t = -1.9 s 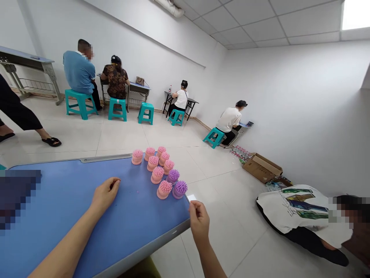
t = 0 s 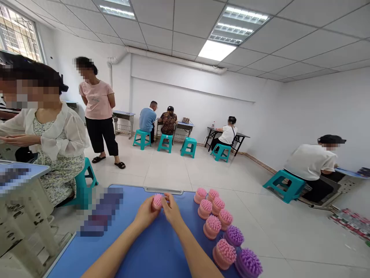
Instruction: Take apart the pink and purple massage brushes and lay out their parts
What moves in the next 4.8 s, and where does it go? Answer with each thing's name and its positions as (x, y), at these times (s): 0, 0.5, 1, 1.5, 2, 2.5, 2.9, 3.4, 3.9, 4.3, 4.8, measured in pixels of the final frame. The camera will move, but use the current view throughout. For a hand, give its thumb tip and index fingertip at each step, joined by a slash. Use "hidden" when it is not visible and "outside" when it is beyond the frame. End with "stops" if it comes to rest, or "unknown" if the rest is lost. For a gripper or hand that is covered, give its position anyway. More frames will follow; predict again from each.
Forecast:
pink bristle brush head: (158, 200) (168, 200) (166, 201) (165, 200) (165, 206) (159, 196) (148, 194) stops
clear plastic brush ring: (169, 202) (162, 202) (160, 202) (159, 201) (157, 201) (136, 191) (140, 187) (159, 198) (162, 196) (158, 198) (151, 211)
peach-pink brush base: hidden (157, 202) (156, 201) (155, 200) (151, 199) (133, 193) (135, 192) (154, 198) (158, 197) (153, 197) (147, 212)
left hand: (158, 210)/(160, 200) (161, 208)/(161, 194) (157, 197)/(158, 204) (157, 198)/(156, 202) (155, 195)/(152, 201) (141, 188)/(133, 187) (142, 189)/(135, 186) (159, 201)/(157, 191) (159, 202)/(157, 191) (153, 193)/(156, 195) (151, 199)/(147, 213)
right hand: (161, 198)/(163, 195) (170, 193)/(166, 197) (161, 206)/(164, 196) (162, 203)/(164, 192) (162, 210)/(162, 198) (154, 198)/(157, 197) (144, 198)/(146, 195) (162, 189)/(160, 191) (163, 192)/(160, 193) (160, 203)/(158, 191) (152, 217)/(144, 200)

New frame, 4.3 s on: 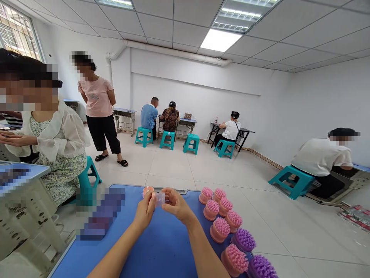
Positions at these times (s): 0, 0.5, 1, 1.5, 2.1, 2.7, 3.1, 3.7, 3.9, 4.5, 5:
clear plastic brush ring: (161, 198) (153, 213) (147, 212) (152, 207) (132, 194) (136, 196) (141, 195) stops
peach-pink brush base: (155, 198) (149, 216) (138, 215) (128, 205) (114, 199) (120, 200) (124, 196) (130, 196) stops
left hand: (155, 195)/(159, 196) (153, 201)/(149, 216) (143, 204)/(144, 212) (130, 196)/(133, 204) (122, 195)/(115, 191) (125, 202)/(121, 193) (126, 200)/(126, 191) (129, 192)/(128, 183) (139, 187)/(140, 178) (176, 224)/(170, 234) (177, 224)/(173, 234)
right hand: (162, 205)/(161, 193) (155, 221)/(145, 202) (143, 223)/(139, 202) (150, 215)/(146, 195) (129, 200)/(131, 198) (139, 198)/(139, 194) (164, 207)/(159, 204) (169, 208)/(163, 205) (170, 210)/(165, 209) (204, 236)/(214, 260) (227, 259)/(230, 244)

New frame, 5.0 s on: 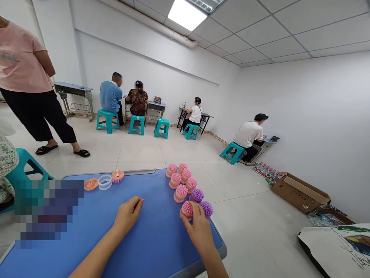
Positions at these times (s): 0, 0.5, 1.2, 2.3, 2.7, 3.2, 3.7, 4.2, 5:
pink bristle brush head: (188, 208) (164, 202) (148, 195) (149, 202) (150, 203) (147, 203) (146, 206) (146, 204) (146, 203)
clear plastic brush ring: (186, 214) (156, 207) (141, 197) (145, 201) (146, 202) (142, 204) stops
peach-pink brush base: (184, 217) (151, 209) (135, 198) (140, 204) (141, 205) (136, 206) stops
left hand: (144, 200)/(141, 209) (154, 215)/(153, 199) (139, 201)/(137, 188) (144, 209)/(143, 195) (144, 209)/(144, 198) (136, 199)/(137, 200) stops
right hand: (185, 213)/(187, 202) (158, 203)/(163, 189) (153, 185)/(148, 189) (147, 193)/(144, 197) (145, 196)/(143, 203) (138, 209)/(139, 199) (141, 204)/(140, 201) (143, 205)/(142, 197) (142, 208)/(140, 198)

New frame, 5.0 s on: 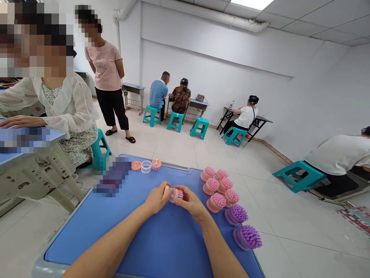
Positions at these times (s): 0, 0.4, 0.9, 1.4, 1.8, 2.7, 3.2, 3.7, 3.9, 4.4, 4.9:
pink bristle brush head: (179, 195) (180, 197) (183, 196) (177, 189) (157, 173) stops
clear plastic brush ring: (173, 195) (174, 196) (170, 189) (158, 172) (145, 164) (179, 195) (177, 195) stops
peach-pink brush base: (168, 192) (169, 193) (164, 187) (154, 176) (140, 167) (173, 194) (171, 194) stops
left hand: (171, 188)/(171, 189) (172, 189)/(173, 191) (168, 183)/(168, 186) (154, 168)/(155, 172) (144, 165)/(143, 163) (176, 201)/(177, 186) (172, 203)/(175, 188) (171, 202)/(175, 189) stops
right hand: (174, 199)/(174, 189) (172, 203)/(173, 190) (177, 197)/(176, 189) (175, 187)/(177, 189) (153, 176)/(156, 178) (181, 185)/(179, 193) (178, 188)/(175, 191) (176, 200)/(172, 189) (177, 197)/(176, 183) (177, 196)/(176, 186) (177, 194)/(175, 185)

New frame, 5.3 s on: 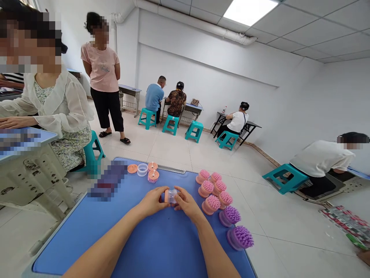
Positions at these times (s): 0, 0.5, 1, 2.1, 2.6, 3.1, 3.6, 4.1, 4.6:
clear plastic brush ring: (172, 196) (172, 197) (172, 199) (169, 195) (136, 178) (141, 179) stops
peach-pink brush base: (166, 196) (167, 197) (166, 199) (160, 193) (122, 175) (123, 175) (123, 174) (131, 184) (130, 182)
left hand: (167, 204)/(170, 191) (167, 204)/(170, 192) (169, 206)/(171, 197) (172, 198)/(170, 190) (141, 180)/(137, 172) (144, 181)/(139, 172) (125, 167)/(129, 171) (130, 175)/(128, 175) (128, 186)/(129, 186)
right hand: (173, 196)/(172, 188) (172, 200)/(172, 190) (170, 206)/(171, 192) (168, 200)/(168, 187) (168, 202)/(169, 187) (168, 202)/(167, 190) (169, 202)/(167, 190) (169, 203)/(165, 195) (169, 202)/(165, 196)

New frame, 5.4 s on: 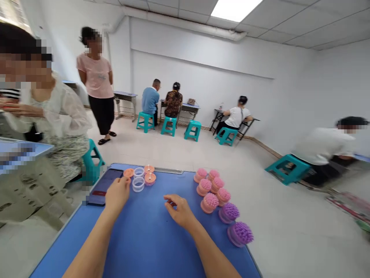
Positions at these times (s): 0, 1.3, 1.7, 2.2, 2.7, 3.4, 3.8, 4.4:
purple massage brush: (240, 234) (239, 229) (192, 222) (171, 198) (169, 201) (168, 207) (168, 204) (165, 204)
left hand: (128, 181)/(128, 181) (146, 180)/(145, 176) (159, 191)/(158, 187) (166, 210)/(167, 190) (162, 208)/(167, 193) (163, 214)/(170, 201) (166, 214)/(167, 201) (166, 214)/(162, 201)
right hand: (166, 203)/(161, 199) (233, 227)/(246, 217) (187, 224)/(195, 205) (168, 198)/(174, 191) (174, 192)/(170, 194) (167, 200)/(167, 202) (169, 197)/(168, 198) (171, 196)/(167, 200)

